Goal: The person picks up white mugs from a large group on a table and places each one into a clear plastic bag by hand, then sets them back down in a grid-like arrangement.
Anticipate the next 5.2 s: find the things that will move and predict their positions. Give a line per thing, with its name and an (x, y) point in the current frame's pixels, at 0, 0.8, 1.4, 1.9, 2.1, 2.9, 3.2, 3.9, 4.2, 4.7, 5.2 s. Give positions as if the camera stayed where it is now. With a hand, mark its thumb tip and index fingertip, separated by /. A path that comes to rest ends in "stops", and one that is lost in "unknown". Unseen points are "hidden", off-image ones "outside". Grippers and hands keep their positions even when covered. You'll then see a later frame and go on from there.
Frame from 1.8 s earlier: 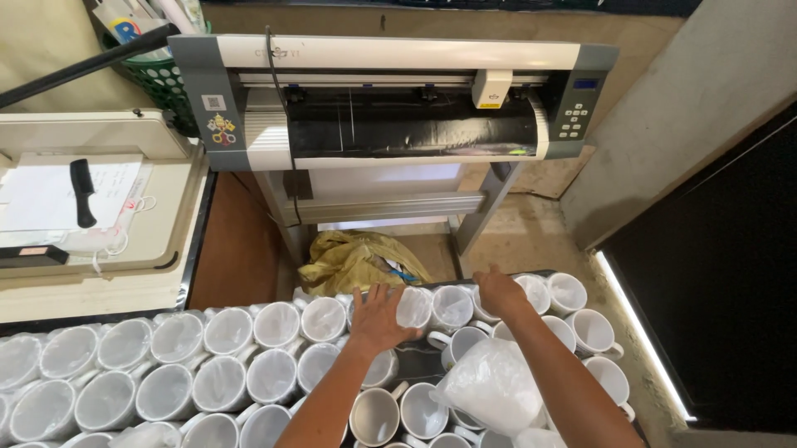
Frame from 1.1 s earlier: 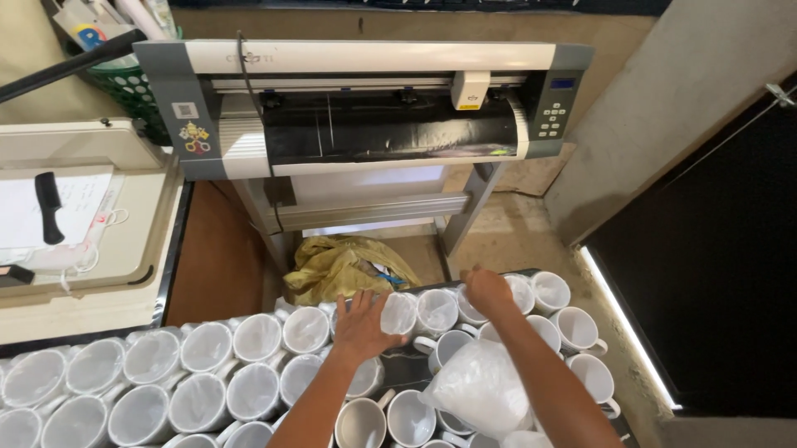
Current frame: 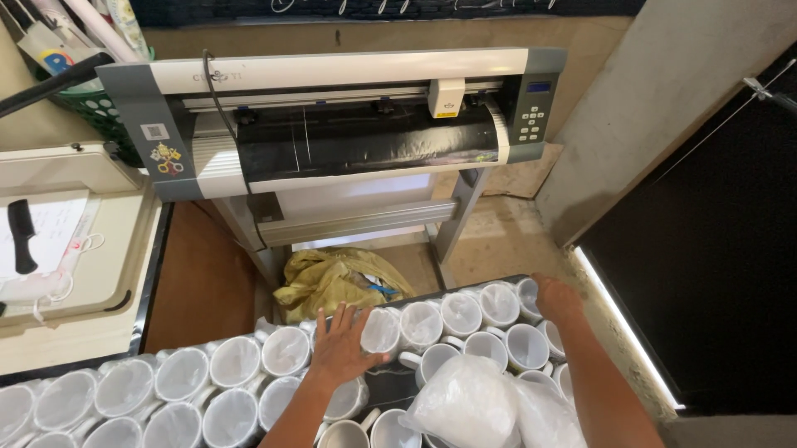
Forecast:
white mug with yellow print: (440, 365) (440, 365) (441, 369) (448, 357) (447, 359) (427, 363) (356, 409) (302, 428) outside outside outside
left hand: (390, 357)/(368, 306) outside/(327, 429) outside outside outside/(342, 433) outside/(337, 444) outside outside outside outside outside
right hand: (546, 294)/(534, 275) (440, 432)/(429, 371) (444, 380)/(445, 374) (430, 390)/(437, 374) (429, 392)/(436, 375) (408, 408)/(426, 404) outside outside outside outside outside

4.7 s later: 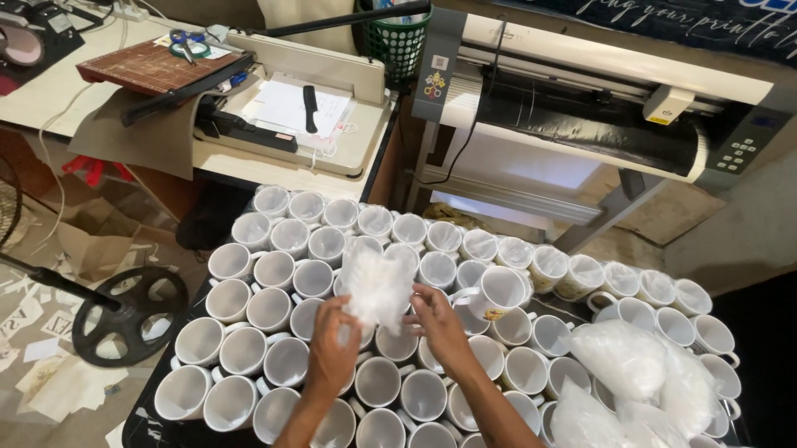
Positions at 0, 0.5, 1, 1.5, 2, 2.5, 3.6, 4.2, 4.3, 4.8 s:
small bunch of clear plastic bags: (376, 286) (391, 321) (407, 317) (413, 340) (385, 290) (403, 299) (394, 296) (396, 284) (397, 283) (395, 293)
single clear plastic bag: hidden hidden hidden hidden (461, 301) (461, 320) (472, 345) (511, 363) (514, 370) (469, 420)
left hand: (358, 323)/(352, 319) (390, 334)/(382, 317) (393, 324)/(383, 311) (414, 347)/(405, 304) (362, 301)/(371, 289) (407, 315)/(401, 277) (390, 313)/(403, 329) (411, 317)/(399, 315) (410, 312)/(401, 309) (459, 408)/(453, 393)
right hand: (416, 300)/(414, 289) (396, 349)/(393, 329) (419, 344)/(427, 309) (438, 329)/(432, 315) (487, 311)/(487, 298) (480, 324)/(480, 317) (539, 318)/(517, 317) (573, 342)/(550, 334) (571, 351)/(550, 347) (500, 437)/(518, 425)

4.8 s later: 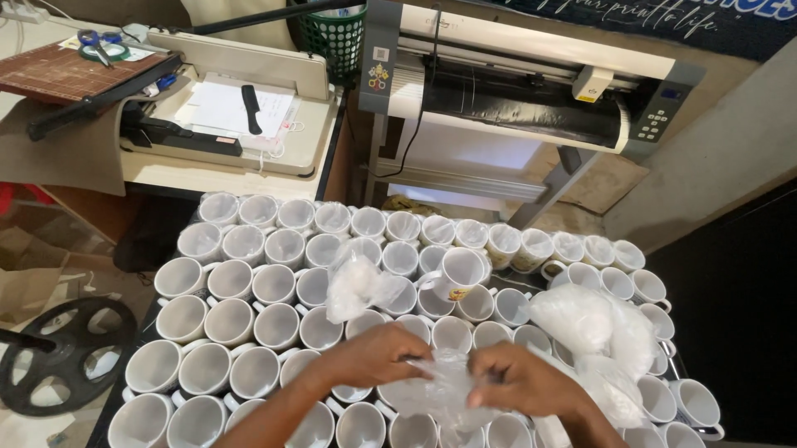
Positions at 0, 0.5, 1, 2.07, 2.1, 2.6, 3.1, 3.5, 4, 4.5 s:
white mug with yellow print: (461, 274) (461, 274) (464, 276) (463, 288) (463, 292) (471, 275) (478, 285) (479, 287) (479, 279) (458, 282)
single clear plastic bag: (442, 392) (428, 329) (430, 334) (419, 257) (419, 255) (484, 253) (484, 265) (484, 268) (468, 274) (465, 274)
left hand: (431, 382)/(425, 370) (417, 325)/(404, 310) (383, 334)/(405, 299) (432, 293)/(445, 245) (434, 295)/(451, 246) (486, 344)/(513, 325) (450, 313)/(449, 303) (450, 319)/(445, 300) (431, 339)/(430, 334) (469, 370)/(466, 349)
right hand: (472, 402)/(487, 390) (433, 387)/(437, 314) (473, 282)/(472, 277) (449, 307)/(486, 267) (449, 309)/(483, 269) (480, 303)/(463, 288) (509, 292)/(477, 274) (514, 291)/(475, 271) (487, 294)/(460, 276) (453, 322)/(452, 323)

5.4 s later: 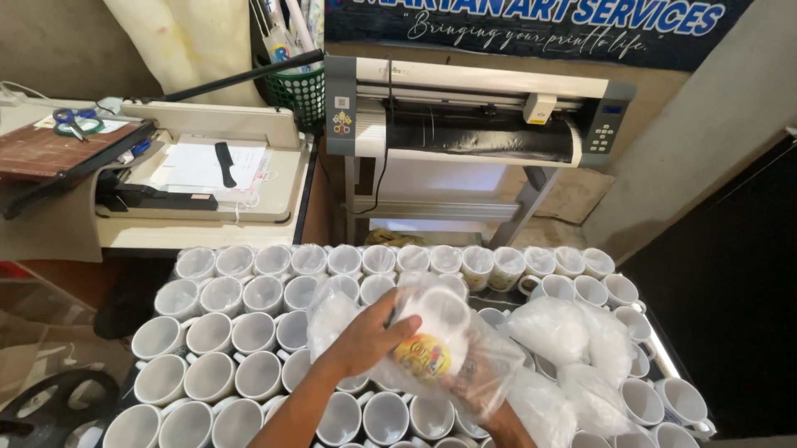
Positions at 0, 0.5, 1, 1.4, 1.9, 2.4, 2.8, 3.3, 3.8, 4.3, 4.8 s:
white mug with yellow print: (431, 339) (427, 348) (449, 340) (415, 332) (405, 336) (398, 329) (404, 331) (407, 335) (406, 333) (410, 334) (408, 345)
single clear plastic bag: (448, 346) (446, 353) (457, 344) (432, 332) (419, 334) (408, 319) (420, 316) (435, 334) (429, 327) (415, 324) (418, 324)
left hand: (416, 315)/(415, 287) (412, 285)/(431, 288) (410, 343)/(404, 298) (396, 312)/(409, 306) (371, 308)/(405, 304) (366, 315)/(401, 305) (373, 316)/(402, 311) (376, 328)/(407, 319) (381, 315)/(412, 312) (372, 316)/(410, 312) (373, 322)/(409, 316)
right hand: (444, 376)/(452, 331) (444, 381)/(443, 344) (466, 378)/(449, 342) (431, 360)/(454, 312) (418, 287)/(433, 256) (433, 308)/(448, 288) (424, 340)/(416, 336) (396, 397)/(391, 382) (410, 346)/(399, 328) (425, 361)/(426, 277) (430, 367)/(438, 274)

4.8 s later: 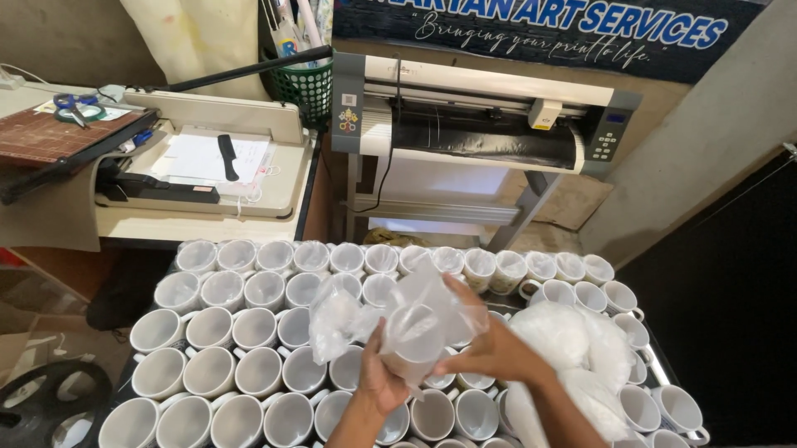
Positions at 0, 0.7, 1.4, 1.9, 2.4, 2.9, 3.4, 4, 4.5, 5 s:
white mug with yellow print: (413, 345) (431, 357) (422, 357) (408, 350) (414, 353) (416, 354) (416, 345) (433, 349) (419, 374) (457, 368)
single clear plastic bag: (426, 324) (428, 352) (419, 358) (406, 348) (412, 348) (413, 349) (414, 339) (433, 343) (418, 367) (457, 366)
left hand: (380, 321)/(415, 316) (399, 336)/(437, 333) (393, 340)/(428, 342) (377, 327)/(409, 322) (382, 326)/(414, 324) (381, 327)/(410, 326) (397, 335)/(409, 320) (409, 336)/(412, 315) (398, 358)/(410, 350) (425, 334)/(448, 343)
right hand: (439, 367)/(448, 275) (432, 309)/(432, 306) (430, 365)/(428, 354) (433, 347)/(430, 326) (450, 380)/(422, 359) (414, 412)/(420, 386) (411, 378)/(417, 376) (440, 355)/(456, 318) (417, 394)/(440, 343) (486, 397)/(448, 349)

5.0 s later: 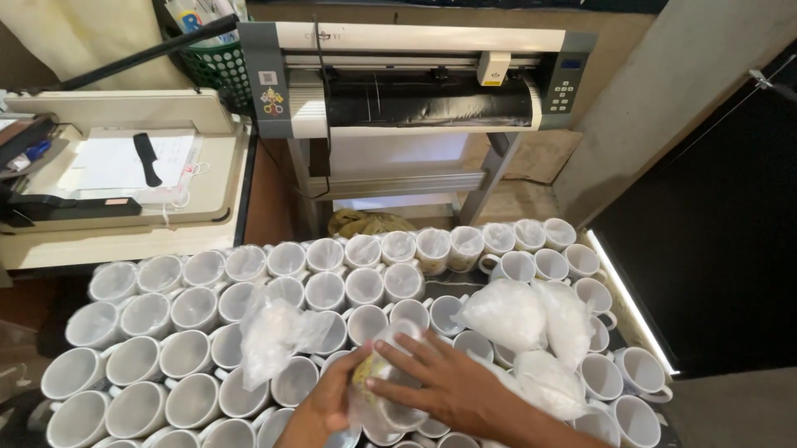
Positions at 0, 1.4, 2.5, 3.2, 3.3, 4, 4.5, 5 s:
white mug with yellow print: (392, 386) (444, 277) stops
single clear plastic bag: (392, 383) (444, 277) stops
left hand: (366, 343)/(393, 349) (428, 306)/(422, 286) (429, 290)/(431, 283) (439, 296)/(430, 284) (440, 295)/(430, 283) (442, 290)/(432, 282) (444, 291)/(430, 287) (449, 267)/(436, 240)
right hand: (427, 413)/(374, 372) (461, 298)/(432, 264) (462, 278)/(455, 272) (463, 258)/(461, 223) (464, 259)/(462, 221) (472, 259)/(461, 220) (473, 259)/(461, 220) (478, 233)/(477, 204)

